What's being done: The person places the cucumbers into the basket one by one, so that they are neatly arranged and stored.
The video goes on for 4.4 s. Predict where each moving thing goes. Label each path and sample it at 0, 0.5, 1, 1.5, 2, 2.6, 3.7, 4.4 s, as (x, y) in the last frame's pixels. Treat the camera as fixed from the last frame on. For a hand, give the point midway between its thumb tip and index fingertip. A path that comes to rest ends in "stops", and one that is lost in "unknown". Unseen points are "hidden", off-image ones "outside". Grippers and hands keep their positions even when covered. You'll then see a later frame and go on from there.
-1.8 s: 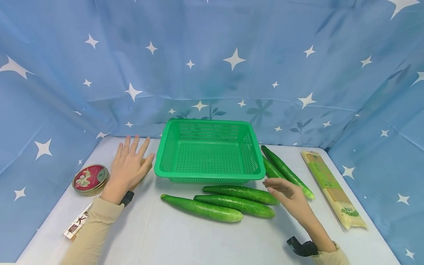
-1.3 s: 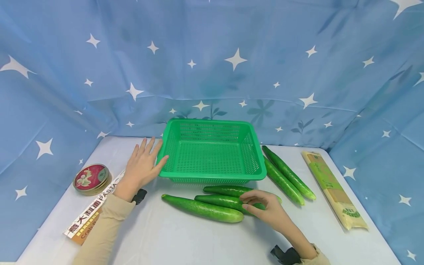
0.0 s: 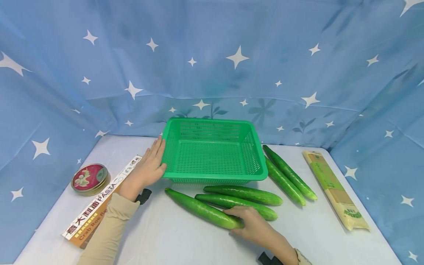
green cucumber: (204, 211) (203, 209) (204, 208) (210, 187) (214, 143) (213, 134) (208, 141) (208, 143)
right hand: (229, 223) (231, 220) (234, 213) (248, 191) (252, 148) (242, 133) (234, 139) (233, 140)

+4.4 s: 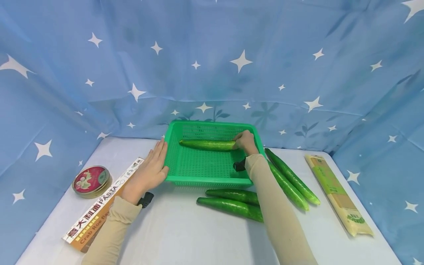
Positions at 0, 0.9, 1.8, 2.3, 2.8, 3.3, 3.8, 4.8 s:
green cucumber: (245, 197) (245, 197) (245, 197) (245, 197) (247, 197) (247, 197) (250, 194) (235, 169)
right hand: (236, 143) (255, 132) (279, 188) (273, 203) (274, 204) (275, 201) (278, 198) (269, 170)

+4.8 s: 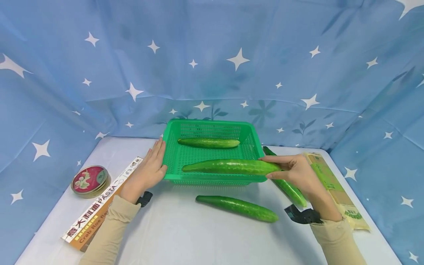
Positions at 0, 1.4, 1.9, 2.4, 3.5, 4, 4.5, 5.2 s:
green cucumber: (233, 167) (209, 143) (208, 147) (208, 151) stops
right hand: (267, 168) (233, 141) (233, 146) (233, 150) (247, 137) (272, 159) (270, 193) (264, 211)

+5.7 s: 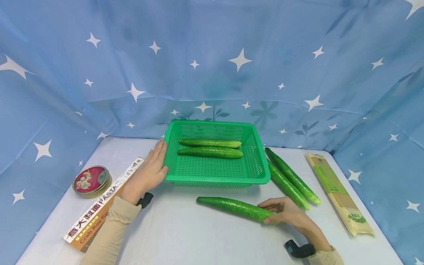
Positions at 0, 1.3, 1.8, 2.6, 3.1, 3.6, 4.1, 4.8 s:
green cucumber: (239, 208) (235, 211) (232, 195) (219, 144) (211, 150) (211, 156) (210, 161) (210, 161)
right hand: (265, 215) (263, 212) (263, 195) (249, 144) (233, 145) (232, 154) (233, 158) (242, 138)

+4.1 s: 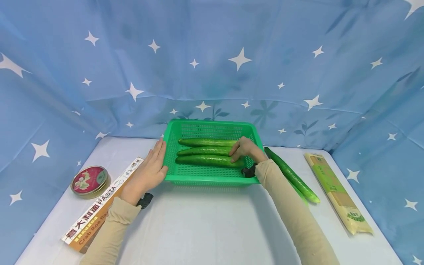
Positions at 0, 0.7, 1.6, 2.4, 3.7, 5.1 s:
green cucumber: (297, 192) (297, 192) (297, 192) (297, 192) (283, 187) (284, 149)
right hand: (233, 158) (242, 137) (298, 155) (299, 193) (294, 195) (306, 163)

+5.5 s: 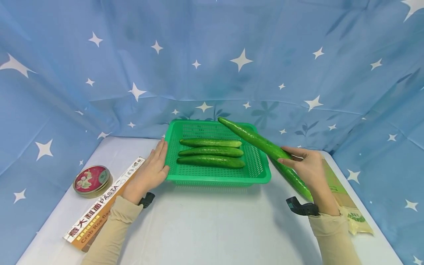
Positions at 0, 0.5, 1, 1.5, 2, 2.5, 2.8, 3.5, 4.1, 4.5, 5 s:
green cucumber: (256, 141) (221, 148) (211, 162) (211, 169) stops
right hand: (284, 153) (253, 153) (238, 163) (236, 168) (236, 170) (238, 168) (236, 162) (268, 144) (320, 168) (314, 186) (311, 192)

